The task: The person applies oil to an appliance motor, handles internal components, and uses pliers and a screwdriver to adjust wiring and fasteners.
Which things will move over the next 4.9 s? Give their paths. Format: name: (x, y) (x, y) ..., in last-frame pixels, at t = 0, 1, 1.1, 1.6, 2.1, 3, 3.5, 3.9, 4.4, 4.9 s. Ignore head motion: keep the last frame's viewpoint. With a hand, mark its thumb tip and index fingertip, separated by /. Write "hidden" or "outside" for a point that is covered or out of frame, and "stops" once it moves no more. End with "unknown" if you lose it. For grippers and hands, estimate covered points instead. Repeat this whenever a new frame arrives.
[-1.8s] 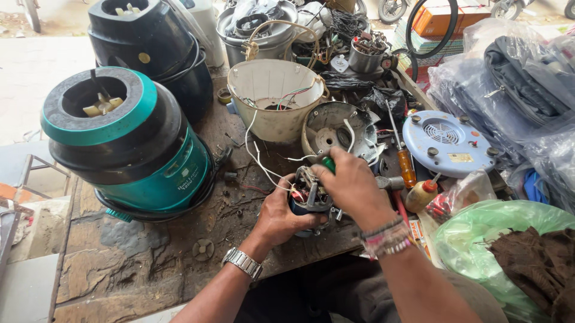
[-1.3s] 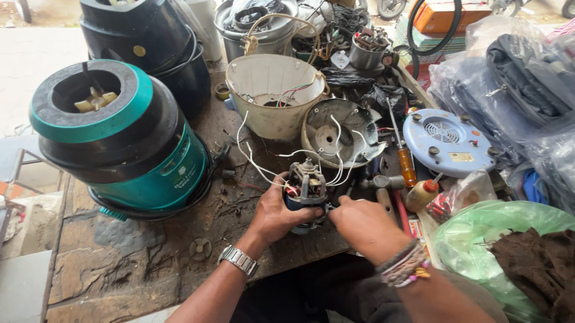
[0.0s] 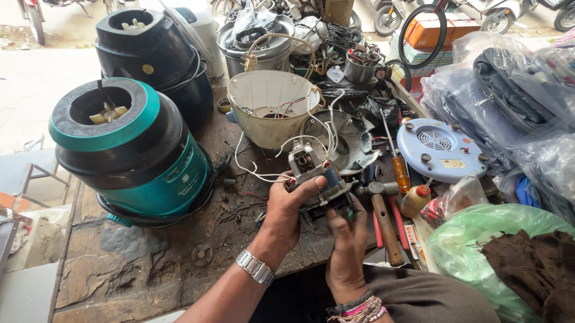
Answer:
electric motor with white wires: (316, 179) (314, 183) (315, 183) (302, 197) (299, 204) (300, 204) (299, 202) (300, 204) (303, 209) (308, 207)
wooden-handled hammer: (385, 220) (385, 220) (385, 220) (385, 220) (386, 205) (342, 230) stops
red-handled pliers: (392, 215) (392, 215) (392, 215) (392, 215) (392, 215) (392, 215) (395, 218) (421, 188) (348, 188) (347, 193)
left hand: (320, 181)/(315, 170) (318, 186)/(310, 173) (319, 186)/(312, 173) (312, 203)/(292, 180) (312, 221)/(284, 189) (313, 221)/(291, 185) (313, 222)/(292, 185) (316, 222)/(293, 182) (316, 228)/(293, 185) (318, 239)/(299, 185)
right hand: (334, 213)/(345, 190) (331, 213)/(343, 195) (335, 213)/(340, 196) (341, 212)/(363, 186) (376, 221)/(389, 207) (358, 239)/(385, 225) (400, 228)/(403, 233) (442, 236)/(434, 220) (383, 218)/(369, 191) (385, 226)/(349, 193)

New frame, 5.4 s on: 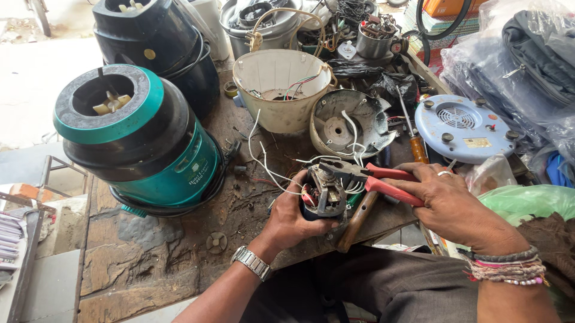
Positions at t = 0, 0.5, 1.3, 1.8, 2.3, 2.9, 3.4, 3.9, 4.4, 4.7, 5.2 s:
electric motor with white wires: (323, 194) (324, 194) (341, 197) (324, 191) (325, 194) (326, 195) (315, 189) (316, 186) (319, 186) (327, 183) (329, 178)
red-handled pliers: (368, 178) (372, 184) (381, 166) (375, 179) (370, 183) (371, 191) (429, 179) (397, 173) (409, 187) stops
left hand: (335, 228)/(312, 169) (336, 227)/(315, 170) (347, 227)/(324, 173) (337, 221)/(316, 167) (336, 227)/(316, 170) (339, 226)/(317, 170) (332, 211)/(307, 165) (330, 210)/(304, 164) (332, 202)/(308, 171) (326, 177)/(322, 167) (332, 176)/(321, 163)
right hand: (409, 204)/(372, 178) (424, 223)/(383, 192) (394, 198)/(372, 174) (410, 211)/(371, 185) (411, 212)/(381, 184) (408, 227)/(368, 193) (422, 210)/(430, 199) (396, 199)/(409, 183) (375, 198)/(380, 182) (346, 213)/(342, 197) (333, 209)/(361, 186)

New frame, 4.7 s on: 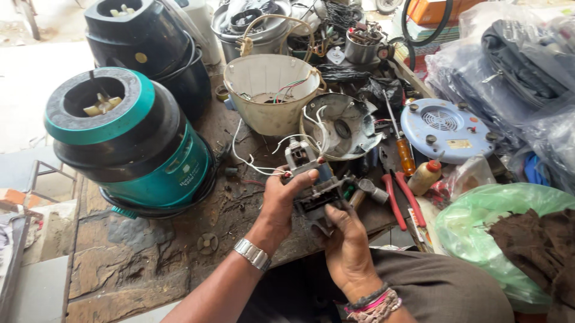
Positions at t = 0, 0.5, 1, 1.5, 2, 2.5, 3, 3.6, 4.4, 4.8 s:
electric motor with white wires: (314, 179) (316, 175) (313, 172) (311, 171) (308, 172) (306, 172) (256, 159) (265, 165) (276, 163) (289, 159)
wooden-handled hammer: (358, 197) (358, 197) (358, 197) (358, 197) (358, 197) (358, 197) (350, 201) (369, 177) stops
metal T-handle socket wrench: (329, 191) (329, 191) (329, 191) (329, 191) (329, 191) (329, 191) (329, 191) (308, 181) (344, 171) (368, 181)
left hand: (313, 173)/(310, 165) (318, 173)/(308, 160) (317, 172)/(309, 159) (313, 172)/(304, 160) (312, 172)/(301, 160) (309, 172)/(301, 161) (257, 154)/(254, 145) (265, 163)/(262, 152) (275, 157)/(275, 152) (287, 147)/(289, 144)
right hand: (333, 209)/(330, 194) (320, 205)/(348, 183) (341, 201)/(347, 180) (326, 204)/(344, 184) (316, 206)/(343, 181) (332, 199)/(330, 181) (347, 238)/(344, 213) (316, 201)/(326, 195) (338, 199)/(349, 200) (365, 196)/(374, 189)

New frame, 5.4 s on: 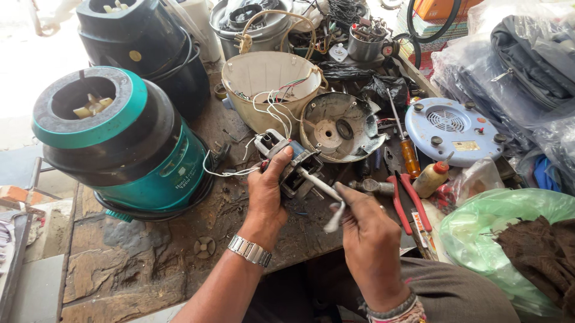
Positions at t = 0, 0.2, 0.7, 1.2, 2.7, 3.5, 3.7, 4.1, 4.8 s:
electric motor with white wires: (289, 164) (290, 163) (286, 160) (293, 159) (295, 165) (268, 165) (280, 172) (300, 175) (304, 170)
metal T-handle socket wrench: (334, 197) (328, 192) (328, 187) (344, 195) (357, 198) (385, 175) (394, 165) (388, 172) (388, 172)
left hand: (287, 151)/(290, 150) (288, 151)/(287, 148) (288, 148)/(284, 145) (296, 150)/(281, 143) (282, 159)/(297, 138) (254, 154)/(269, 139) (272, 160)/(283, 150) (298, 169)/(296, 157) (300, 165)/(293, 152)
right hand: (341, 207)/(339, 184) (331, 198)/(333, 186) (332, 192)/(334, 181) (359, 187)/(332, 191) (373, 182)/(335, 193) (387, 183)/(385, 180) (396, 174)/(396, 163) (318, 202)/(341, 175) (321, 194)/(341, 169)

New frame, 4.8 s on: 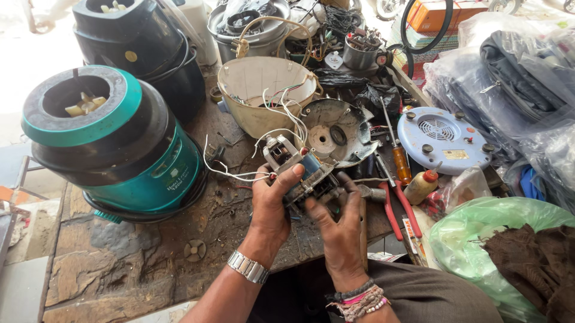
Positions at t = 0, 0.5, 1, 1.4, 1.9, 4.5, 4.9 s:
electric motor with white wires: (299, 173) (296, 175) (297, 176) (258, 151) (256, 157) (246, 166) (244, 167)
large brown cloth: (532, 267) (532, 267) (532, 267) (532, 267) (532, 267) (524, 278) (510, 266)
left hand: (295, 168)/(288, 154) (293, 171)/(286, 157) (294, 172)/(289, 157) (255, 139)/(253, 130) (254, 149)/(251, 138) (244, 159)/(246, 146) (243, 160)/(243, 145)
right hand: (316, 197)/(335, 173) (324, 196)/(332, 178) (325, 194)/(324, 179) (306, 211)/(292, 198) (281, 210)/(285, 185) (521, 252)/(519, 227) (400, 228)/(390, 209)

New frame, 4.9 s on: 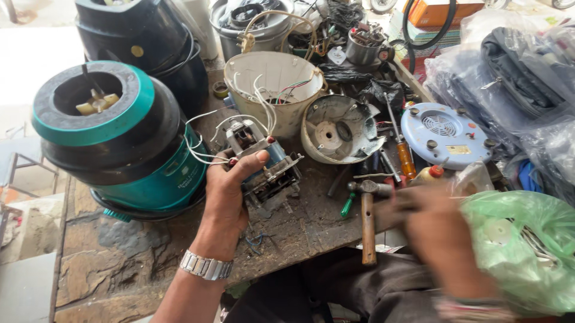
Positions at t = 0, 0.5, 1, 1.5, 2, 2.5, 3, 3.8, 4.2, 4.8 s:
electric motor with white wires: (261, 162) (271, 166) (276, 167) (275, 168) (268, 162) (262, 157) (265, 156) (257, 164) stops
large brown cloth: (534, 253) (518, 237) stops
small dark rag: (392, 214) (370, 187) (350, 163) (358, 159) (332, 217) (312, 172) (302, 161) (297, 153) (294, 149) (287, 157)
left hand: (263, 156)/(258, 141) (271, 160)/(264, 145) (278, 160)/(273, 148) (277, 166)/(267, 152) (271, 159)/(265, 144) (265, 153)/(261, 139) (268, 154)/(261, 137) (260, 162)/(246, 143) stops
right hand: (410, 221)/(400, 203) (342, 188)/(332, 181) (349, 177)/(336, 172) (349, 160)/(354, 153) (317, 210)/(322, 179) (313, 173)/(320, 160) (305, 170)/(308, 147) (294, 171)/(284, 155) (287, 160)/(285, 145) (286, 168)/(283, 148)

